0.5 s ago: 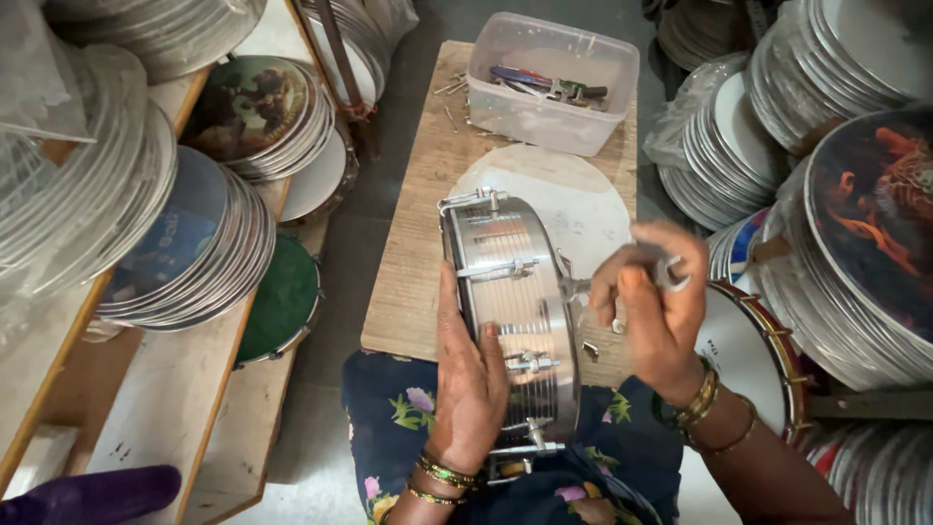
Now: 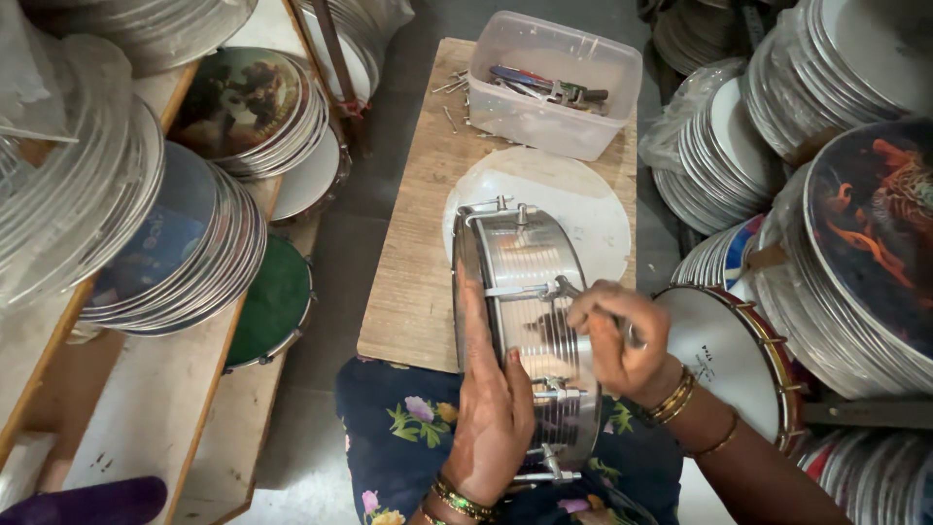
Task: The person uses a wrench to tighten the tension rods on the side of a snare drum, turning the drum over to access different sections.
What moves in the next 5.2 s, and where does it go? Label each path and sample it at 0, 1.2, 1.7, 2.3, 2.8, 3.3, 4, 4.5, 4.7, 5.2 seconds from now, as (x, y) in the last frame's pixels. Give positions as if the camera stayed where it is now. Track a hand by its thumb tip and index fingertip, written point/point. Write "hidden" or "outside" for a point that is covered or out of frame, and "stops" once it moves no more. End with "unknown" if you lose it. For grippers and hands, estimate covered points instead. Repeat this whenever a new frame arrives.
metal socket wrench: (598, 309) (586, 255) (606, 272) (573, 233) (593, 307) (566, 237) (601, 303) (588, 240) (577, 229) (599, 275)
left hand: (507, 359)/(463, 282) (507, 359)/(483, 287) (507, 363)/(433, 301) (516, 362)/(464, 295) (513, 359)/(472, 290) (514, 365)/(478, 291) stops
right hand: (595, 316)/(603, 290) (579, 230)/(578, 200) (607, 263)/(618, 231) (558, 205)/(548, 190) (584, 306)/(587, 287) (550, 204)/(536, 192) (604, 312)/(612, 287) (587, 212)/(584, 179) (575, 195)/(562, 175) (592, 272)/(599, 242)

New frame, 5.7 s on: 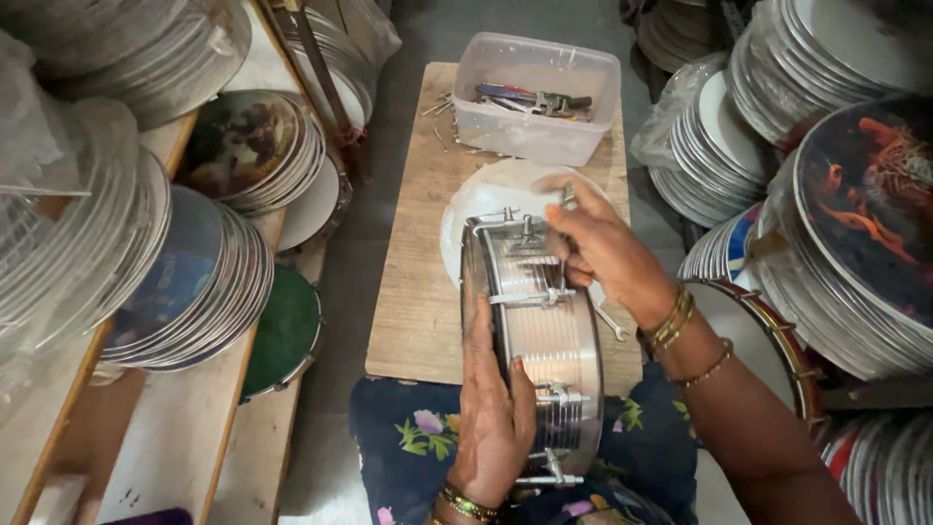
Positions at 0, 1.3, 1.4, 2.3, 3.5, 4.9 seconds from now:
metal socket wrench: (564, 241) (610, 252) (610, 284) (569, 234) (607, 241) (610, 245)
right hand: (551, 202)/(540, 188) (629, 232)/(639, 194) (605, 280)/(618, 249) (566, 202)/(561, 170) (609, 209)/(611, 176) (617, 209)/(623, 166)

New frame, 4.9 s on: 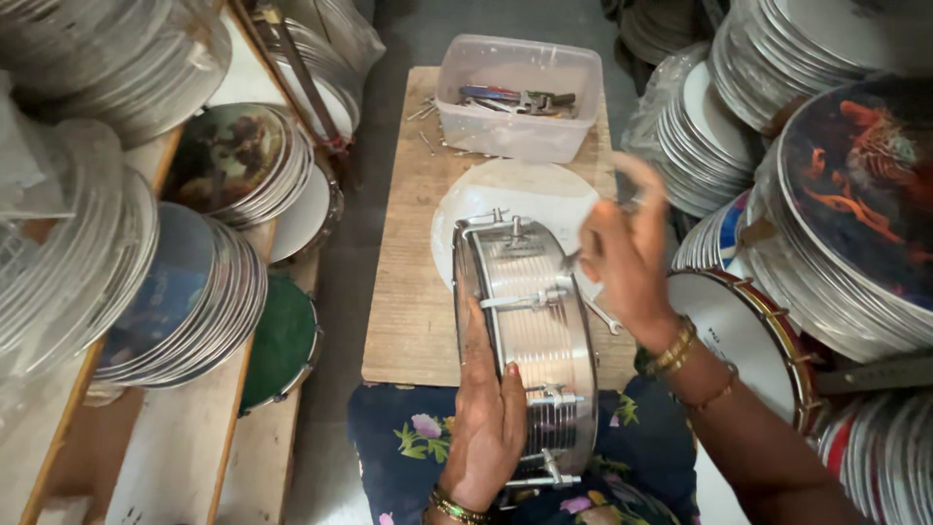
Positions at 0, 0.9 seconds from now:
chrome snare drum: (528, 347) (524, 326)
metal socket wrench: (592, 242) (568, 228)
right hand: (596, 207)/(600, 164) (552, 204)/(548, 164)

